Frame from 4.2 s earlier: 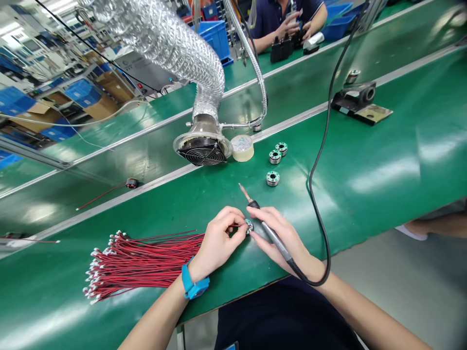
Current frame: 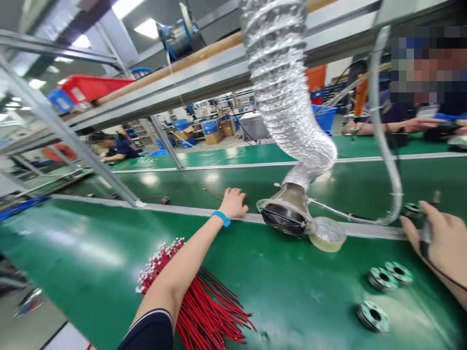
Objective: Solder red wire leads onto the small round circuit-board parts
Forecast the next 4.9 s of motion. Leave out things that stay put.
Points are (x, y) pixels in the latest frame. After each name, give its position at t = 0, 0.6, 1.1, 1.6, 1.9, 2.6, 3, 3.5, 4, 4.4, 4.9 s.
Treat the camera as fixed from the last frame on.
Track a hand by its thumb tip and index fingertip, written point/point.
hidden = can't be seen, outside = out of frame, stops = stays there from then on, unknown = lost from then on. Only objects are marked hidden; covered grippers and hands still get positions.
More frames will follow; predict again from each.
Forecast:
soldering iron: (426, 233) (455, 281) outside outside outside outside outside outside outside outside outside
round circuit-board part: hidden hidden (296, 329) (294, 328) (292, 334) outside outside outside outside outside outside
round circuit-board part: (414, 212) (431, 257) (454, 314) (456, 334) stops
red wire lead: hidden hidden hidden hidden (201, 306) outside outside (269, 347) outside outside outside
left hand: (246, 206)/(248, 199) (256, 218)/(252, 210) (299, 333)/(285, 299) (235, 290)/(230, 295) (256, 297)/(254, 299) (282, 330)/(278, 337) outside outside stops

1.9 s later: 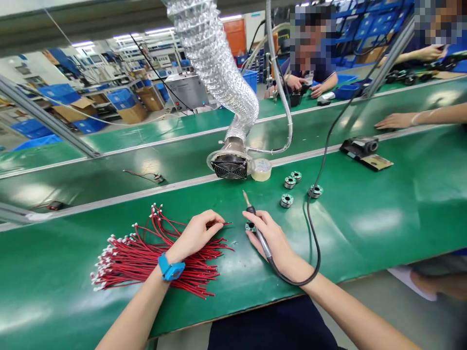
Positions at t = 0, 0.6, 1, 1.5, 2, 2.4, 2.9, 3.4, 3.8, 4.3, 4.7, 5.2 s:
soldering iron: (261, 236) (271, 248) (271, 252) (327, 275) (327, 274) (322, 272) (313, 238) (297, 221) (285, 246) stops
round circuit-board part: (287, 201) (287, 201) (287, 201) (287, 201) (287, 201) (287, 201) (287, 201) (284, 207) (269, 234) stops
round circuit-board part: (250, 228) (256, 238) (257, 243) (259, 243) (260, 241) (260, 241) (263, 240) (264, 239) (230, 221) (189, 180) (190, 181) (186, 180)
red wire lead: (179, 224) (219, 215) (236, 209) (249, 206) (254, 206) (256, 206) (260, 206) (260, 205) (194, 203) (157, 201) (201, 187) (201, 187)
left hand: (224, 224)/(223, 227) (244, 229)/(243, 234) (254, 236)/(252, 243) (255, 242)/(255, 249) (255, 243)/(255, 250) (255, 242)/(255, 249) (255, 242)/(254, 249) (255, 242)/(254, 247) (229, 228)/(227, 220) (194, 186)/(193, 179) (235, 234)/(231, 239) (189, 185)/(182, 181)
right hand: (254, 232)/(243, 215) (258, 244)/(249, 224) (253, 249)/(253, 224) (298, 256)/(289, 254) (295, 255)/(286, 254) (291, 252)/(283, 253) (296, 219)/(289, 205) (289, 211)/(280, 197) (273, 239)/(267, 220) (271, 236)/(266, 219) (271, 236)/(266, 218) (271, 238)/(263, 221)

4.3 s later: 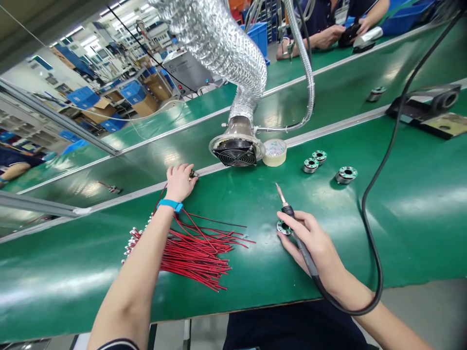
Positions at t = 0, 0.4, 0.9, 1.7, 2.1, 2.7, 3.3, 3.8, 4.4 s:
soldering iron: (302, 245) (302, 247) (299, 245) (300, 246) (294, 255) (378, 287) (372, 281) (370, 278) (374, 279)
round circuit-board part: (284, 227) (283, 228) (284, 231) (284, 234) (281, 242) (285, 239) (288, 236) (291, 235) (294, 235)
round circuit-board part: (192, 173) (191, 175) (190, 173) (202, 175) stops
red wire lead: (159, 199) (187, 189) stops
red wire lead: hidden hidden hidden hidden (231, 238) (244, 229) (249, 225) stops
left hand: (200, 178)/(199, 169) (244, 229)/(240, 233) (196, 176)/(189, 172) (235, 203)/(234, 208) (268, 231)/(275, 233) (275, 236)/(275, 243) stops
right hand: (285, 232)/(278, 214) (285, 233)/(278, 214) (284, 235)/(274, 217) (282, 239)/(274, 217) (271, 247)/(274, 220) (341, 258)/(320, 256) (331, 252)/(313, 254) (330, 250)/(312, 251) (332, 250)/(313, 249)

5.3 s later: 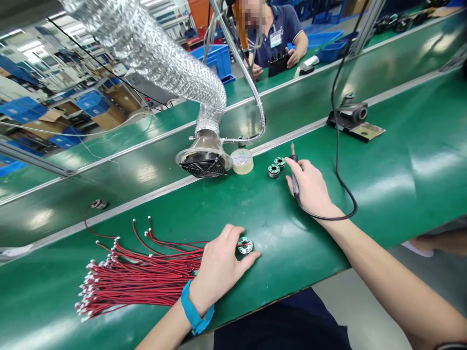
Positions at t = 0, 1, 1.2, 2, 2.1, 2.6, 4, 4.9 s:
soldering iron: (295, 181) (286, 222) (276, 234) (262, 251) (270, 250) (313, 265) (320, 262) hidden
round circuit-board part: (244, 246) (128, 195) stops
round circuit-board part: hidden (271, 211) (261, 222) (244, 243) (246, 244) (248, 239) (253, 237) (176, 194)
red wire lead: (186, 245) (109, 194) stops
red wire lead: hidden hidden hidden (181, 256) (185, 256) (197, 248) (204, 244) hidden
left hand: (253, 250)/(246, 237) (209, 218)/(207, 216) (228, 238)/(225, 243) (244, 236)/(243, 242) (245, 235)/(244, 242) (246, 236)/(245, 242) (246, 235)/(244, 243) (184, 198)/(177, 197)
right hand: (290, 176)/(285, 160) (271, 214)/(270, 195) (264, 224)/(258, 205) (245, 247)/(240, 222) (252, 245)/(248, 223) (284, 247)/(274, 248) (288, 243)/(276, 243) unknown

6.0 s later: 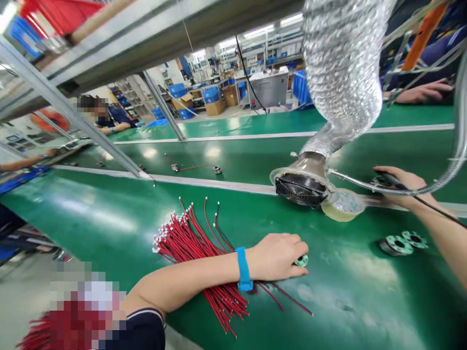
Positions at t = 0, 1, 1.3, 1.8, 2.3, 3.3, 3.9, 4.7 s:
soldering iron: hidden (404, 331) (326, 293) (320, 305) outside outside outside outside
round circuit-board part: (301, 260) (316, 274) (315, 274) (309, 301) (316, 306) (330, 319) (353, 335) (303, 249)
round circuit-board part: hidden (389, 302) (392, 301) (392, 301) (392, 301) (392, 301) (392, 301) (352, 307)
red wire lead: hidden (337, 295) (332, 308) (262, 305) (280, 305) (284, 296) (293, 299) hidden
left hand: (307, 273)/(302, 252) (304, 264)/(296, 261) (302, 266)/(290, 265) (302, 286)/(296, 291) (304, 291)/(299, 298) (302, 288)/(298, 294) (304, 289)/(301, 297) (279, 243)/(275, 234)

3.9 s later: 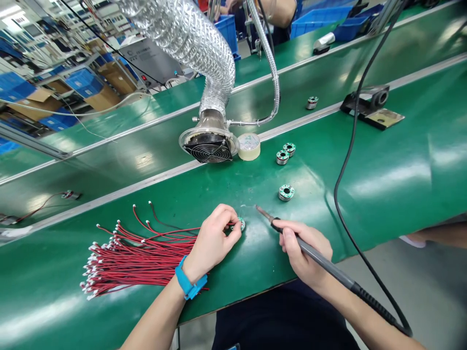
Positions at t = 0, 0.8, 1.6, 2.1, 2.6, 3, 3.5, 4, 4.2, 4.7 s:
soldering iron: (312, 253) (286, 227) (279, 232) (274, 233) (267, 237) (321, 260) (328, 264) (327, 260) (332, 257) (329, 255)
round circuit-board part: (240, 225) (202, 192) (135, 179) stops
round circuit-board part: (286, 193) (270, 212) (261, 219) (257, 222) (249, 230) stops
red wire lead: (179, 230) hidden (105, 183) stops
red wire lead: hidden hidden (230, 236) (244, 216) (234, 227) stops
left hand: (239, 222)/(238, 229) (213, 203)/(210, 198) (233, 237)/(231, 240) (243, 215)/(246, 220) (250, 224)/(244, 230) (251, 226)/(246, 234) stops
right hand: (285, 228)/(275, 224) (273, 215)/(264, 199) (263, 225)/(254, 208) (260, 229)/(252, 206) (253, 237)/(242, 212) (289, 237)/(278, 232) (296, 244)/(282, 244) (292, 241)/(280, 241) (298, 238)/(285, 238) (295, 237)/(281, 237)

